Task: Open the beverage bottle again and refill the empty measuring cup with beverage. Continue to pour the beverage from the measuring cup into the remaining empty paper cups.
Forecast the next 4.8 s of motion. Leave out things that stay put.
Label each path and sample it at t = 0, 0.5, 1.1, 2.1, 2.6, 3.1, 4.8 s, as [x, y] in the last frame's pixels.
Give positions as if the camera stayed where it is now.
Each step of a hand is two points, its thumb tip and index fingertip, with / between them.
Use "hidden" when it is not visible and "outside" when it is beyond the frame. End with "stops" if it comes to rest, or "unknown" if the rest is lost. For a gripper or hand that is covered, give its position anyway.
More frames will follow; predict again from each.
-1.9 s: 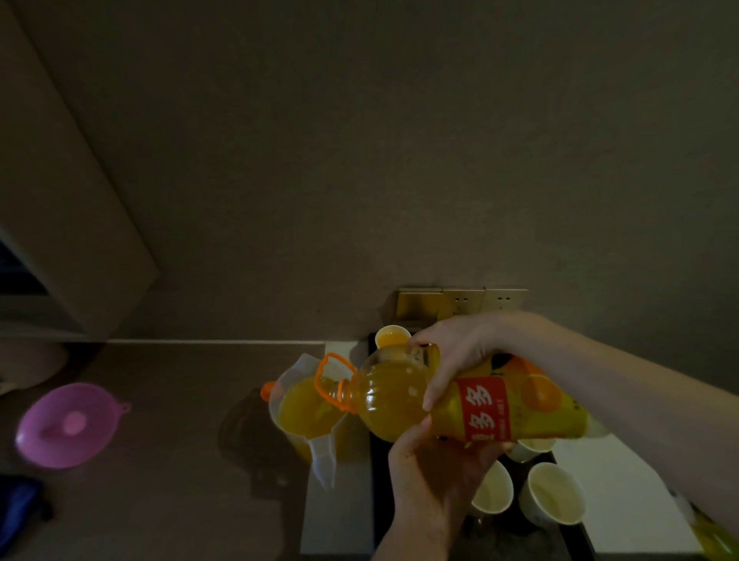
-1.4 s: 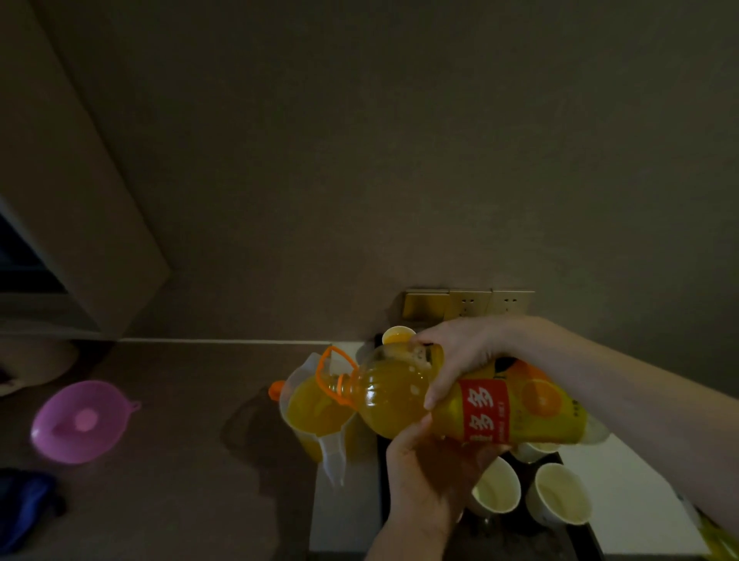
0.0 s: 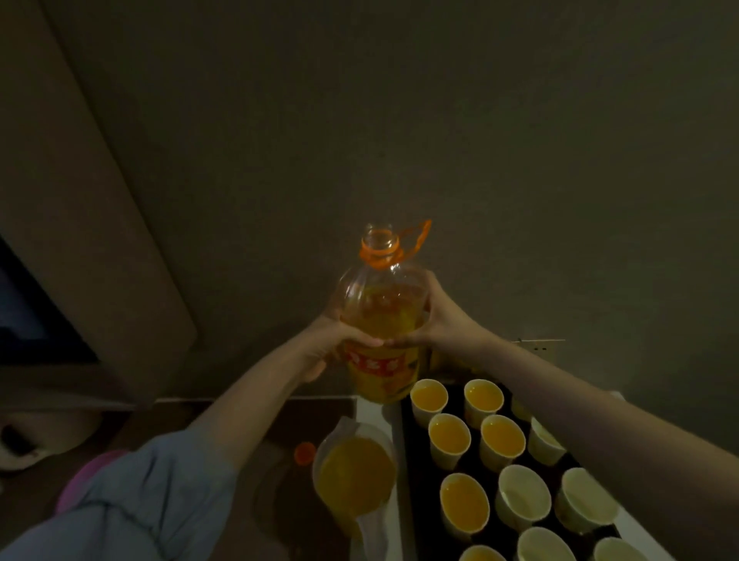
large orange juice bottle: [382, 324] [363, 381] [363, 386] stops
orange bottle cap: [305, 453] [305, 453] [305, 452] [354, 324] stops
clear plastic measuring cup: [354, 474] [354, 474] [354, 474] [354, 474] [354, 474] [354, 474] [345, 488]
left hand: [383, 346]/[370, 307] [356, 401]/[352, 373] [300, 467]/[309, 439] [364, 327]/[360, 300] [365, 337]/[377, 323] [363, 326]/[377, 302] unknown
right hand: [390, 346]/[402, 274] [362, 396]/[378, 344] [365, 394]/[385, 323] [346, 369]/[361, 333] [344, 368]/[363, 329] [344, 369]/[364, 327] [380, 486]/[372, 519]

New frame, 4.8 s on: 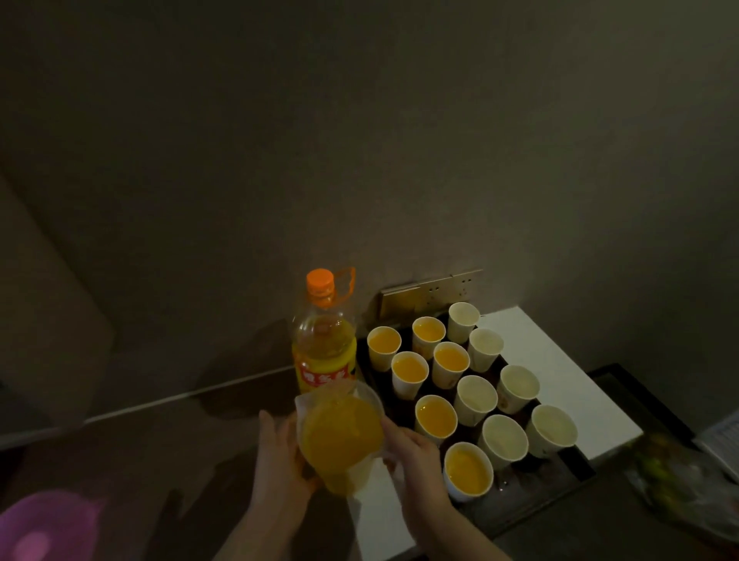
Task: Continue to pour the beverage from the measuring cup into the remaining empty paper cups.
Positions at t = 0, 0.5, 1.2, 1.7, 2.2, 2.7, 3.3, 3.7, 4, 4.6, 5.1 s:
clear plastic measuring cup: [341, 435] [448, 352] [620, 310] [608, 323] [627, 323] [632, 321] [637, 312] [622, 313] [620, 314] [613, 312] [619, 309]
white paper cup: [476, 398] [476, 398] [476, 398] [476, 398] [483, 387] [545, 350] [570, 345] [553, 348] stops
right hand: [378, 419]/[374, 451] [507, 312]/[484, 334] [641, 283]/[625, 287] [628, 296]/[631, 292] [651, 296]/[649, 296] [648, 285]/[639, 282] [638, 279]/[635, 265] [615, 273]/[627, 261] [610, 275]/[621, 264] [601, 274]/[610, 262] [603, 273]/[612, 260]

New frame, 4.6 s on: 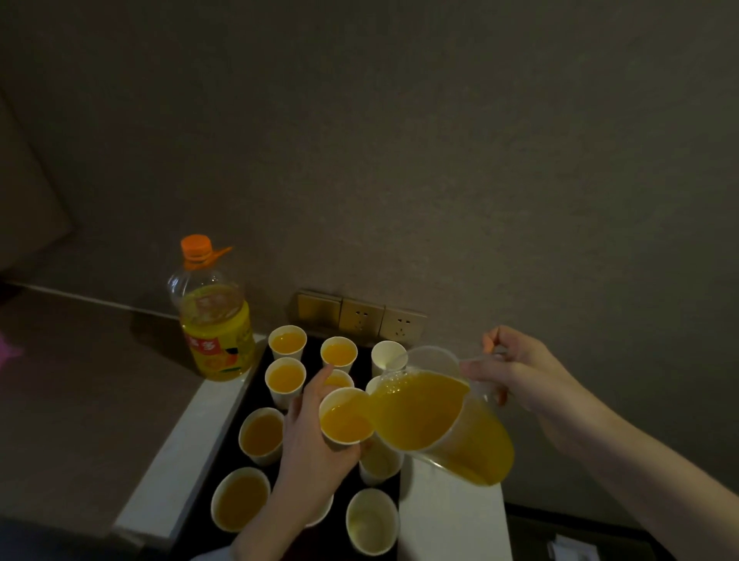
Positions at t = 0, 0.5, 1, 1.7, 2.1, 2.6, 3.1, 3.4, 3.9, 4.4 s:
clear plastic measuring cup: [438, 415] [442, 416] [430, 411] [447, 412] [452, 423] [444, 430] [430, 443] [428, 453] [436, 432] [439, 431]
white paper cup: [346, 416] [356, 416] [350, 408] [335, 428] [331, 436] stops
white paper cup: [320, 511] [320, 511] [320, 511] [320, 511] [320, 511] [320, 511] [330, 495] [353, 476] [345, 481] [341, 468]
left hand: [375, 429]/[341, 365] [386, 436]/[346, 363] [382, 432]/[340, 362] [352, 445]/[327, 381] [341, 456]/[323, 398] [332, 550]/[308, 473] [335, 523]/[319, 455] [357, 482]/[331, 394] [375, 473]/[330, 386] [372, 463]/[325, 381]
right hand: [455, 364]/[478, 354] [456, 363]/[480, 354] [471, 375]/[492, 372] [503, 395]/[522, 396] [506, 407]/[521, 408] [496, 408]/[507, 405] [483, 416]/[491, 409] [471, 413]/[482, 401] [451, 374]/[480, 359] [446, 369]/[476, 353]

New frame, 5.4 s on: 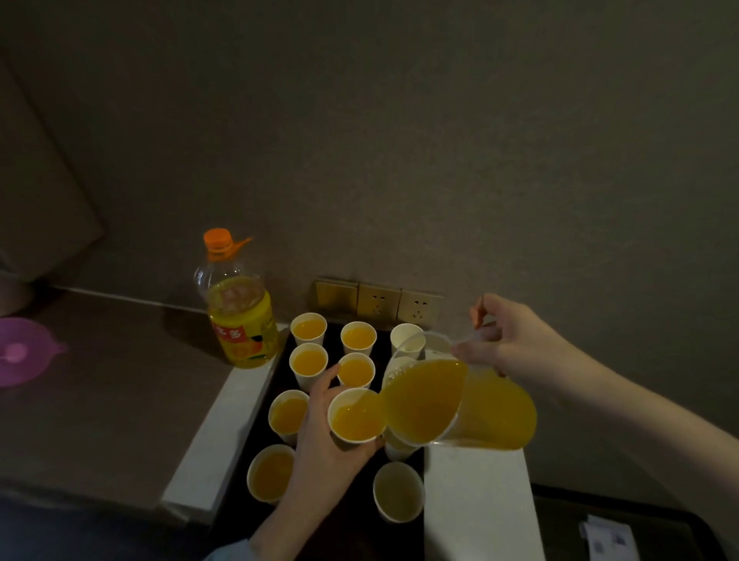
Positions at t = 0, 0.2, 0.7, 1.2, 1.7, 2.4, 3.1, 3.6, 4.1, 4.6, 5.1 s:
clear plastic measuring cup: [451, 400] [452, 401] [449, 403] [440, 395] [473, 408] [499, 491] [503, 510] [496, 517] [489, 517] [494, 528] [498, 531]
white paper cup: [357, 416] [356, 418] [354, 420] [344, 428] [338, 475] [345, 482] [338, 481] stops
left hand: [389, 441]/[345, 367] [391, 441]/[342, 365] [391, 444]/[340, 365] [376, 452]/[328, 375] [363, 493]/[339, 425] [387, 519]/[379, 473] outside/[488, 531] outside outside outside outside
right hand: [444, 347]/[467, 330] [441, 349]/[465, 330] [441, 353]/[466, 332] [498, 358]/[517, 356] [524, 382]/[539, 374] [532, 460]/[544, 449] [503, 458]/[524, 447] [487, 464]/[503, 447] [477, 462]/[495, 444] [480, 473]/[497, 449] [490, 476]/[509, 456]

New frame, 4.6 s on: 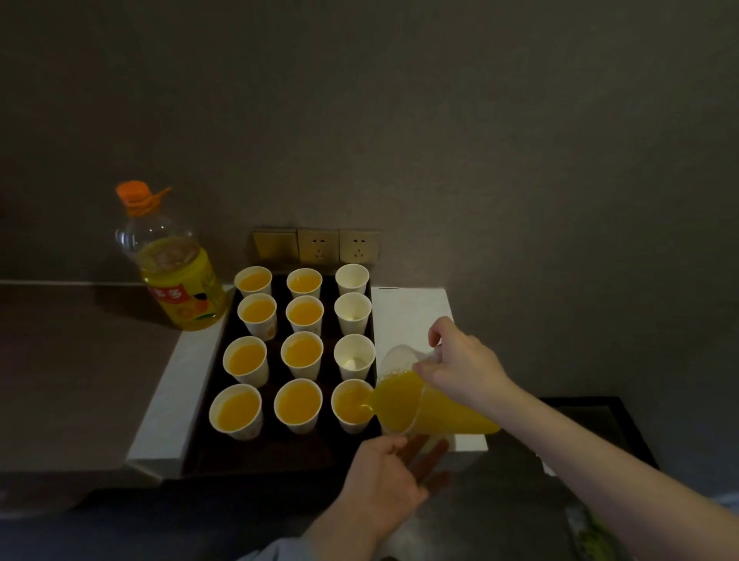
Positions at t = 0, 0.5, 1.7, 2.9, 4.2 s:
clear plastic measuring cup: [427, 399] [429, 398] [422, 355] [418, 343] [415, 341]
left hand: [418, 443]/[434, 437] [419, 439]/[438, 429] [413, 380]/[428, 375] [413, 370]/[421, 360] [408, 364]/[422, 356]
right hand: [413, 359]/[426, 338] [420, 358]/[435, 340] [409, 313]/[422, 302] [398, 304]/[413, 293] [394, 301]/[407, 290]

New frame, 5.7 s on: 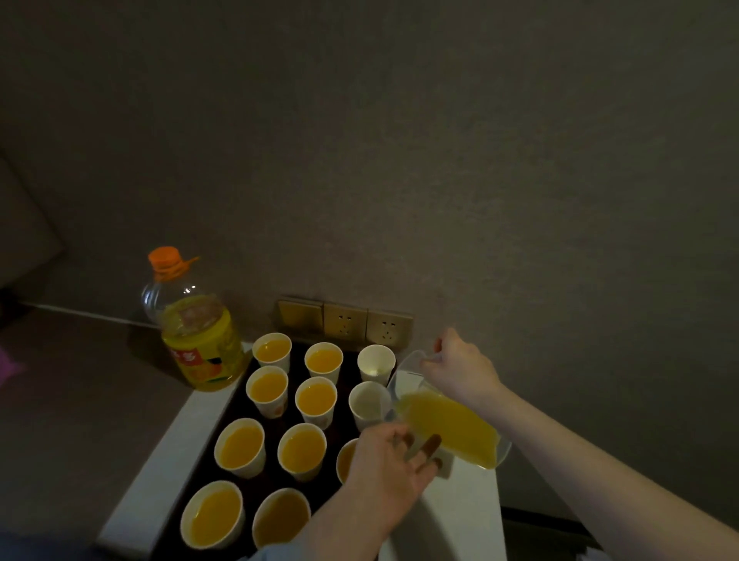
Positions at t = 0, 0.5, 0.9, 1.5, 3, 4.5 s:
clear plastic measuring cup: [445, 418] [433, 414] [430, 414] [431, 413] [427, 413] [423, 384]
left hand: [417, 434]/[428, 424] [402, 428]/[416, 421] [398, 424]/[411, 421] [396, 424]/[411, 420] [396, 421]/[410, 419] [370, 373]/[385, 373]
right hand: [424, 355]/[438, 351] [410, 357]/[424, 351] [405, 357]/[421, 348] [403, 354]/[419, 343] [404, 353]/[420, 349] [384, 324]/[409, 300]

